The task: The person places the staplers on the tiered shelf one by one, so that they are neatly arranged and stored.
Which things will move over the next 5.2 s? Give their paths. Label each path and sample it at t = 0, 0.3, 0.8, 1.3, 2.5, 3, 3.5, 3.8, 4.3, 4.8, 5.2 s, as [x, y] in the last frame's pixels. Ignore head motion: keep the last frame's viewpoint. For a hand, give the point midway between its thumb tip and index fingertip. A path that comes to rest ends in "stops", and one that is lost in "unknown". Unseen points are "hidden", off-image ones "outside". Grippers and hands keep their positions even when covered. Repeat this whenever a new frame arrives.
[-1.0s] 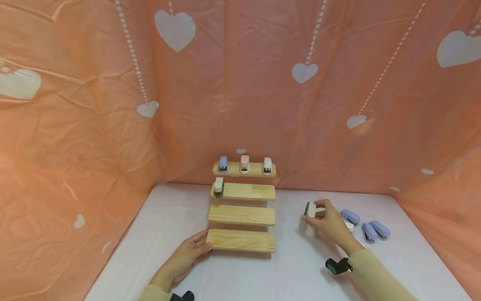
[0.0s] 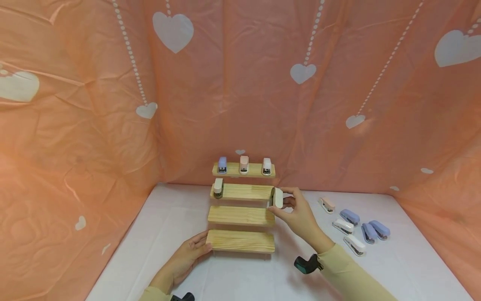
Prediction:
cream mini stapler: [276, 198] [262, 193] [247, 188] [245, 188] stops
right hand: [271, 200] [258, 195] [241, 189] [239, 187] [240, 189] [247, 191] [287, 211] [310, 222] [336, 233] [342, 234] [343, 239]

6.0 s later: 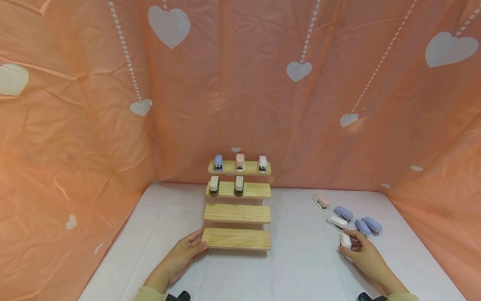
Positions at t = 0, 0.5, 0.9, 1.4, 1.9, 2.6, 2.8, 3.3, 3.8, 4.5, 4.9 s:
white mini stapler: [346, 242] [339, 240] [322, 223] [296, 199] [269, 187] [262, 186] stops
right hand: [338, 240] [332, 239] [316, 222] [289, 200] [263, 187] [257, 185] [257, 185] [265, 187] [295, 204] [323, 214] [328, 215]

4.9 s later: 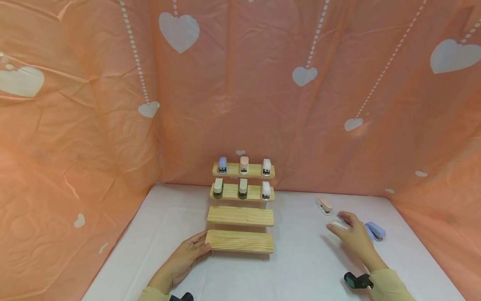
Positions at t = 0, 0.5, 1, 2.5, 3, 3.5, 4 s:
white mini stapler: [340, 225] [340, 226] [339, 227] [331, 229] [306, 222] [284, 215] [263, 213]
right hand: [331, 218] [331, 221] [330, 224] [326, 227] [302, 220] [279, 215] [258, 215]

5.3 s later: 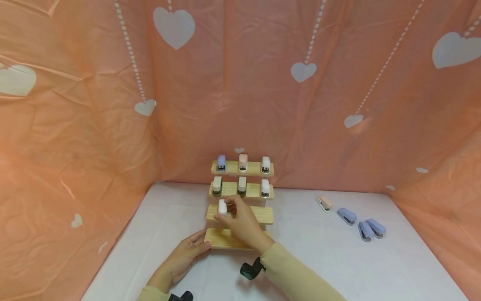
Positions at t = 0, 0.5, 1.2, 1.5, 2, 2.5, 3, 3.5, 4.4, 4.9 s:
right hand: [216, 209] [210, 208] [211, 209] [222, 215] [257, 213] [297, 203] [315, 198] [315, 199] [314, 201] [317, 203]

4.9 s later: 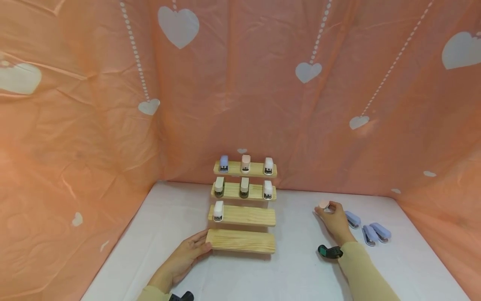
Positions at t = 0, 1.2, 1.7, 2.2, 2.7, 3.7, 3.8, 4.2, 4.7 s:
pink mini stapler: [324, 204] [299, 213] [282, 217] [259, 215] [245, 211] stops
right hand: [321, 205] [294, 213] [277, 217] [253, 216] [241, 213] [239, 209] [239, 210] [246, 215] [285, 215]

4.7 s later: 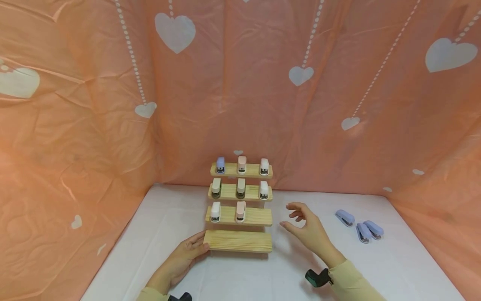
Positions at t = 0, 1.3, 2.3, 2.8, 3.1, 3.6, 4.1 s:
lavender mini stapler: [345, 217] [345, 217] [333, 212] [307, 213] [292, 214] [272, 215] [265, 213]
right hand: [281, 214] [339, 207] [327, 210] [302, 213] [286, 215] [266, 216] [258, 212]

